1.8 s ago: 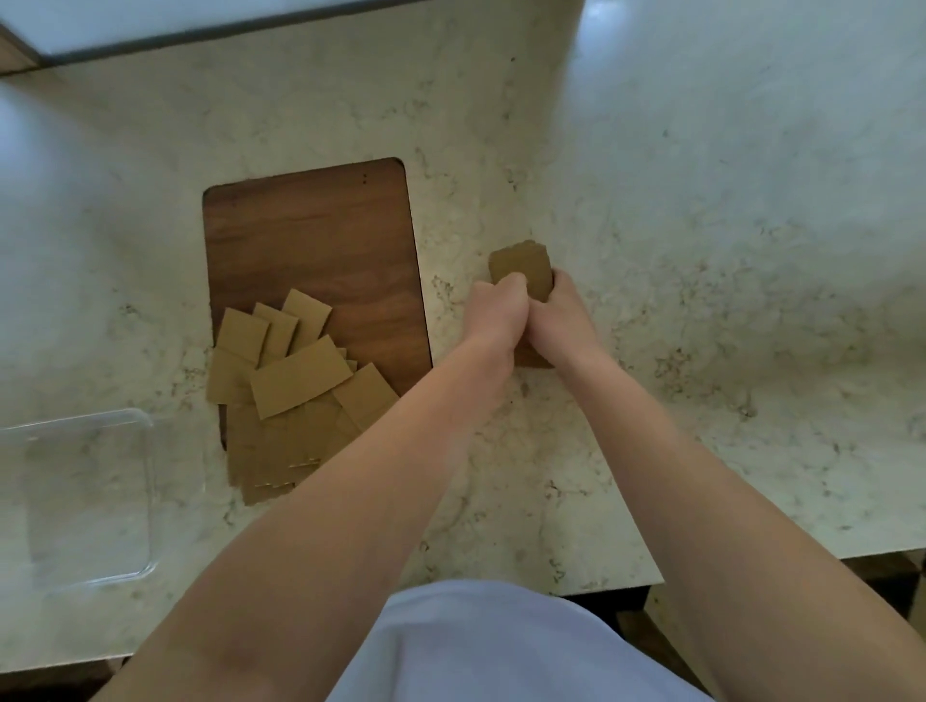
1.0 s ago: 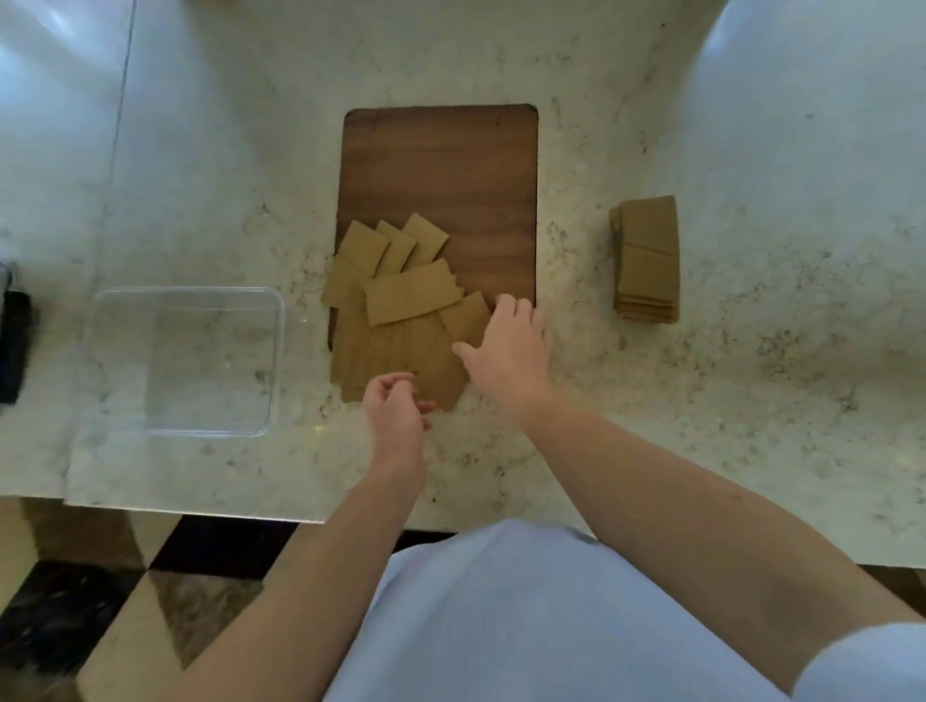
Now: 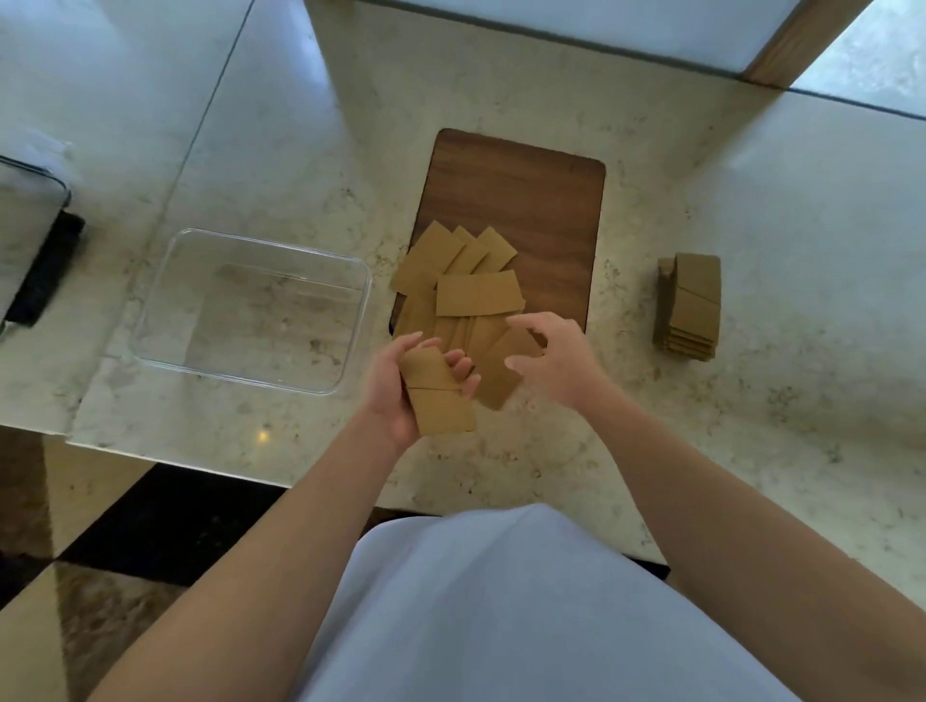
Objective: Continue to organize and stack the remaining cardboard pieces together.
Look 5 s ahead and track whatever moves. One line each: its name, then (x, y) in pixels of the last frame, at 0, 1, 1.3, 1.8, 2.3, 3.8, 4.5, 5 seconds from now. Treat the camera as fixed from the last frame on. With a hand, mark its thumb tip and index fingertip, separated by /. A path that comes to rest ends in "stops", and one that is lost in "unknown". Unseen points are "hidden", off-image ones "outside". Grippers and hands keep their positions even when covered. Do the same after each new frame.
brown cardboard sleeve: (503, 366) (479, 388) (457, 391) (453, 377) (465, 383) hidden hidden hidden
brown cardboard sleeve: (479, 294) (479, 294) (479, 294) (482, 292) (490, 334) (465, 381) hidden hidden
brown cardboard sleeve: hidden hidden hidden hidden (514, 305) (507, 331) (483, 350) (443, 378)
left hand: (430, 335)/(447, 342) (441, 335)/(484, 364) (468, 370)/(471, 346) (460, 335)/(473, 328) (472, 317)/(507, 345) (472, 332)/(494, 344) (492, 329)/(490, 331) (408, 307)/(463, 331)
right hand: (507, 365)/(508, 326) (487, 372)/(506, 402) (486, 357)/(500, 337) (495, 309)/(508, 275) (489, 341)/(489, 343) (499, 342)/(537, 318) (500, 351)/(494, 375) (498, 306)/(521, 279)

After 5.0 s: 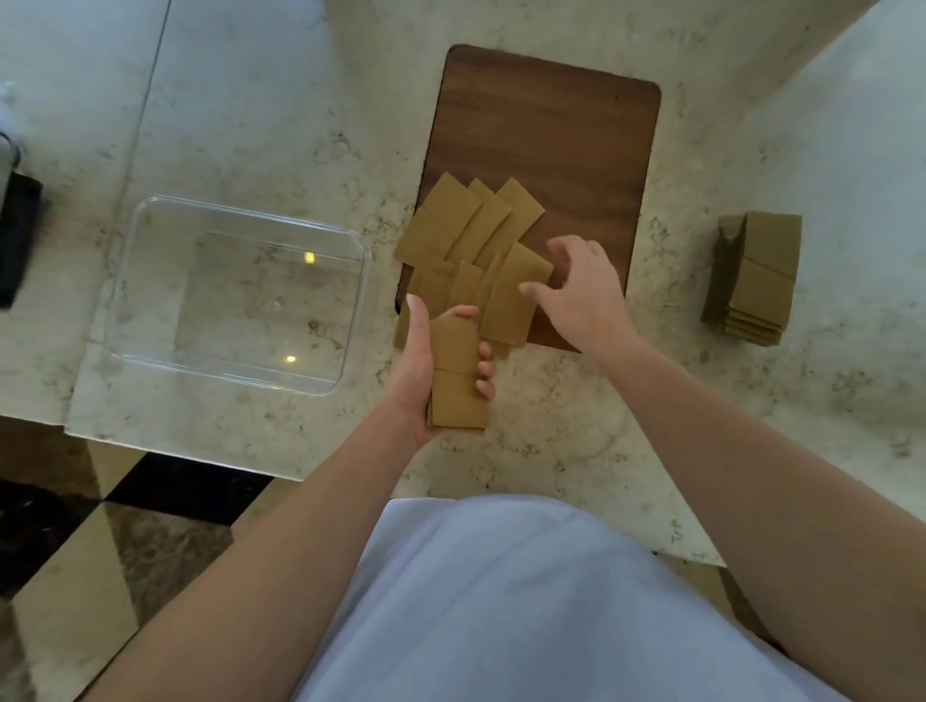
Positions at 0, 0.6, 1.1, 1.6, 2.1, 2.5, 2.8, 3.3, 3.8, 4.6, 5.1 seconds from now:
brown cardboard sleeve: (515, 294) (552, 284) (452, 367) (444, 385) (421, 403) hidden hidden hidden hidden hidden hidden
brown cardboard sleeve: hidden (497, 313) (497, 313) (494, 303) (506, 305) (430, 361) (414, 362) (397, 396) (400, 419) hidden hidden
brown cardboard sleeve: hidden hidden hidden hidden hidden (469, 305) (469, 305) (481, 318) (493, 341) (406, 402) (407, 399)
brown cardboard sleeve: hidden hidden hidden hidden hidden hidden hidden (462, 300) (462, 300) (472, 314) (493, 316)
left hand: (415, 292)/(480, 317) (440, 299)/(463, 312) (441, 303)/(464, 309) (417, 306)/(472, 322) (406, 338)/(449, 343) (439, 327)/(435, 311) (385, 295)/(427, 297) (416, 346)/(432, 334) (407, 346)/(431, 348) (408, 342)/(443, 337) (406, 333)/(439, 338)
right hand: (521, 285)/(549, 249) (579, 271)/(570, 285) (510, 306)/(534, 331) (486, 321)/(532, 272) (530, 290)/(535, 291) (461, 365)/(455, 392) (511, 297)/(550, 300) (475, 317)/(515, 288) (524, 329)/(525, 340) (468, 319)/(500, 284) (530, 320)/(524, 331)

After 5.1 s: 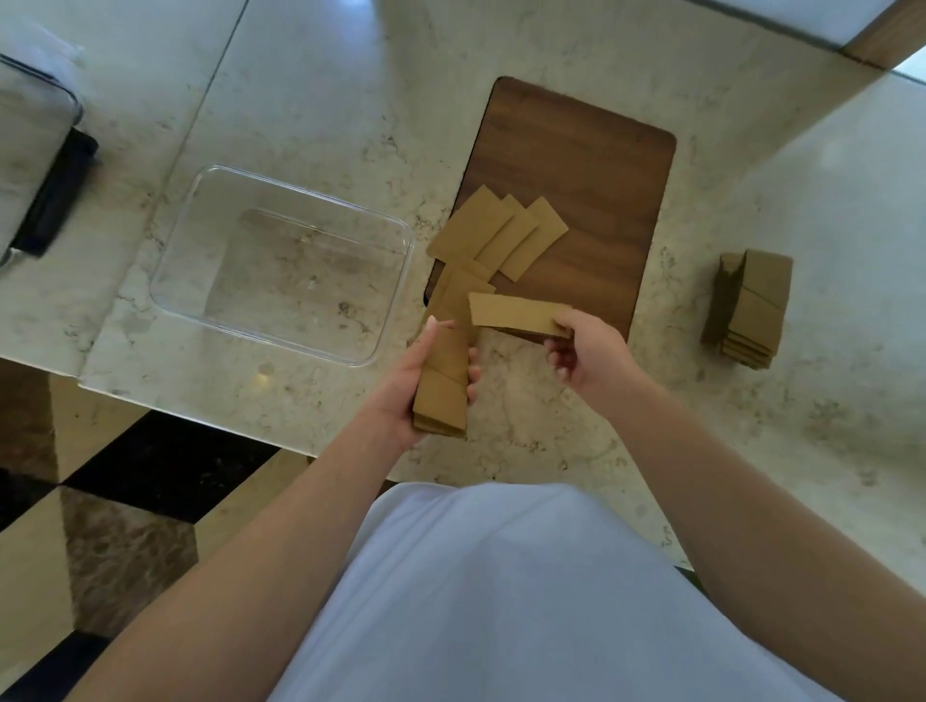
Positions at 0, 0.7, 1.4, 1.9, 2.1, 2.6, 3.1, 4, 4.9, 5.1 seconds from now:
brown cardboard sleeve: (521, 316) (430, 386) (429, 384) (439, 378) hidden hidden hidden hidden hidden hidden
brown cardboard sleeve: hidden (467, 313) (460, 309) (489, 322) (462, 337) (441, 365) (440, 365) hidden hidden hidden
brown cardboard sleeve: hidden hidden hidden (456, 285) (456, 285) (456, 285) (476, 296) (451, 323) (476, 328) hidden
brown cardboard sleeve: (470, 226) (470, 226) (470, 226) (470, 226) (470, 226) (470, 226) (470, 226) (459, 244) (519, 282) (499, 335)
left hand: (443, 319)/(469, 330) (412, 315)/(454, 335) (412, 321)/(442, 338) (419, 311)/(448, 326) (457, 319)/(479, 333) (455, 337)/(453, 316) (433, 310)/(450, 325) (450, 282)/(463, 287) (483, 287)/(489, 284) (486, 294)/(506, 307)
right hand: (553, 324)/(547, 333) (481, 303)/(518, 283) (450, 330)/(485, 283) (519, 337)/(517, 346) (468, 368)/(452, 398) (493, 274)/(509, 279) (499, 277)/(501, 304) (478, 265)/(453, 209) (520, 265)/(509, 284) (491, 306)/(497, 335)

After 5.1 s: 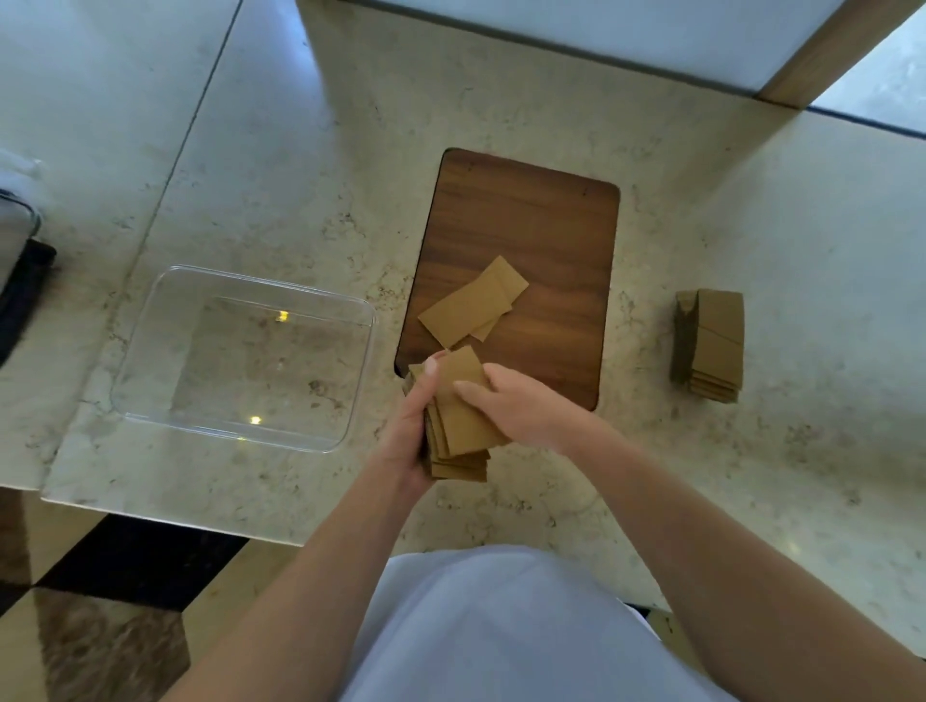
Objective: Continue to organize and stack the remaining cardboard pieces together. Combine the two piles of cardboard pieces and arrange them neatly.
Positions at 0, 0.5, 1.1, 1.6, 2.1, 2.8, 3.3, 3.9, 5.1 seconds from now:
brown cardboard sleeve: (467, 401) (430, 393) (434, 395) (455, 416) hidden hidden hidden hidden hidden
brown cardboard sleeve: (464, 310) (451, 309) (476, 313) (463, 356) (474, 407) (462, 375) (477, 394) hidden hidden
brown cardboard sleeve: (502, 290) (502, 290) (502, 290) (502, 290) (502, 290) (479, 303) (500, 330) (482, 412) hidden
left hand: (449, 364)/(473, 370) (428, 345)/(445, 334) (438, 350)/(447, 352) (446, 361)/(468, 368) (488, 368)/(466, 353) (438, 332)/(461, 347) (451, 346)/(478, 355) (470, 380)/(470, 354) (758, 342)/(702, 325)
right hand: (456, 374)/(466, 400) (471, 333)/(452, 286) (468, 300)/(453, 325) (489, 349)/(460, 337) (463, 391)/(468, 409) (462, 316)/(500, 281) (509, 323)/(509, 326) (483, 418)/(510, 447) (763, 348)/(745, 355)

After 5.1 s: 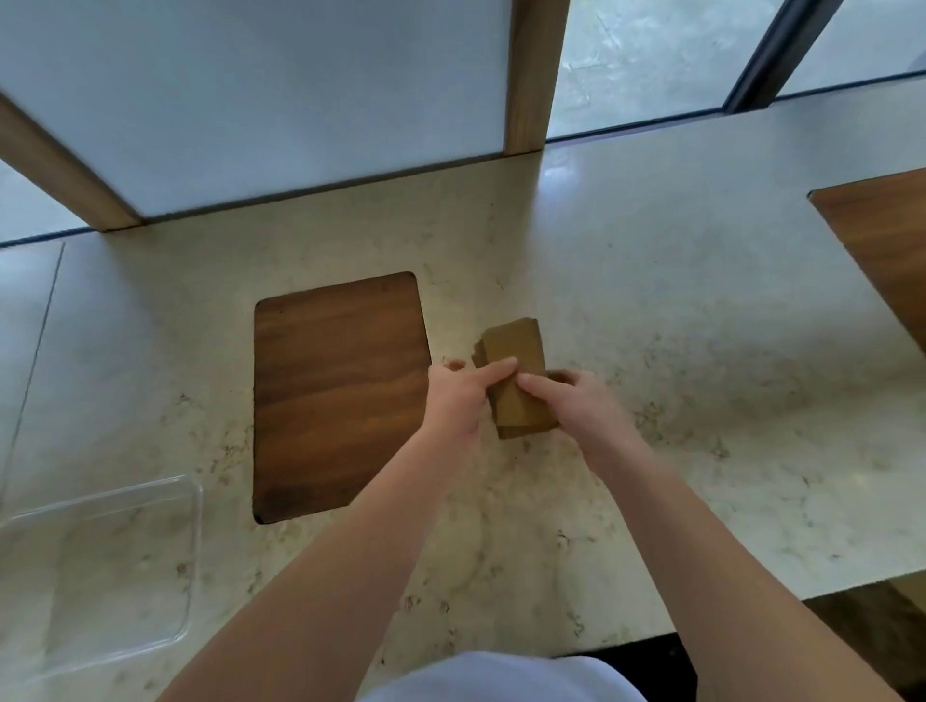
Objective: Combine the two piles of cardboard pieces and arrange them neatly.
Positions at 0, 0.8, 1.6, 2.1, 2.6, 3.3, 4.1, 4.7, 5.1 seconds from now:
stack of brown cardboard sleeves: (514, 388) (521, 361) (523, 358) (530, 359) (529, 371) (530, 391) (489, 467) (469, 482) (472, 495)
left hand: (518, 366)/(490, 366) (512, 337)/(512, 350) (522, 303)/(470, 309) (521, 349)/(528, 331) (524, 367)/(519, 347) (517, 417)/(511, 356) (483, 514)/(441, 431) (474, 546)/(426, 452) (464, 545)/(434, 466)
right hand: (516, 373)/(520, 380) (530, 332)/(546, 327) (543, 329)/(556, 330) (557, 371)/(546, 389) (523, 372)/(542, 382) (511, 421)/(566, 389) (487, 510)/(521, 404) (474, 537)/(500, 420) (497, 502)/(478, 430)

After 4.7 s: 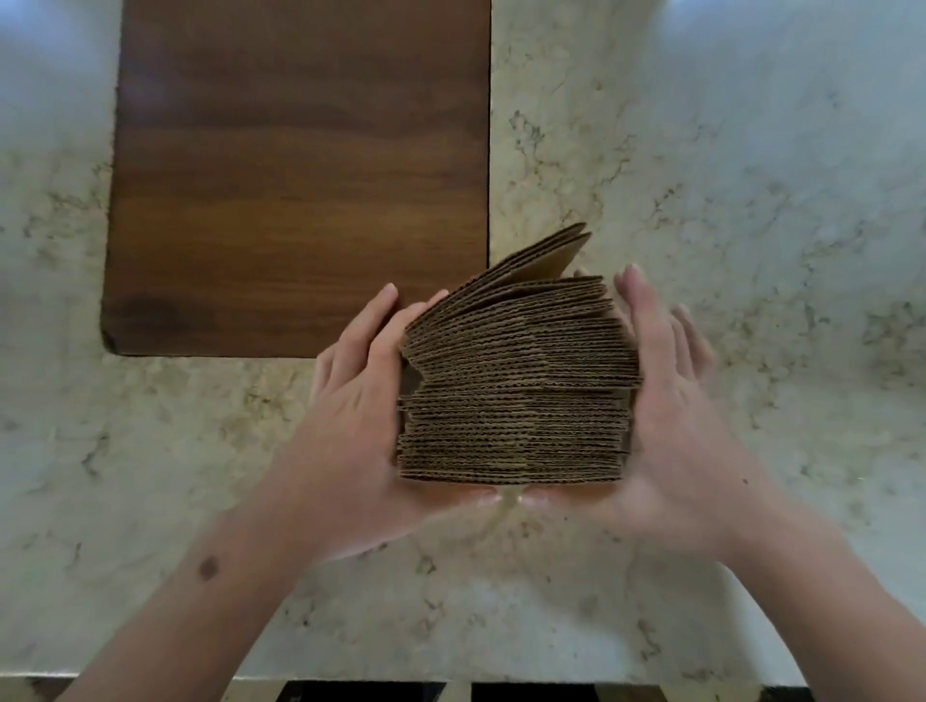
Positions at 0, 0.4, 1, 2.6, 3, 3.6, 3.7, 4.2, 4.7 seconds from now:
stack of brown cardboard sleeves: (518, 376) (515, 396) (514, 382) hidden hidden (490, 405) (494, 404) (484, 401) (490, 397)
left hand: (505, 498)/(444, 298) (487, 495)/(458, 331) (495, 452)/(410, 297) unknown
right hand: (515, 492)/(617, 266) (552, 416)/(561, 278) (552, 492)/(556, 280) unknown

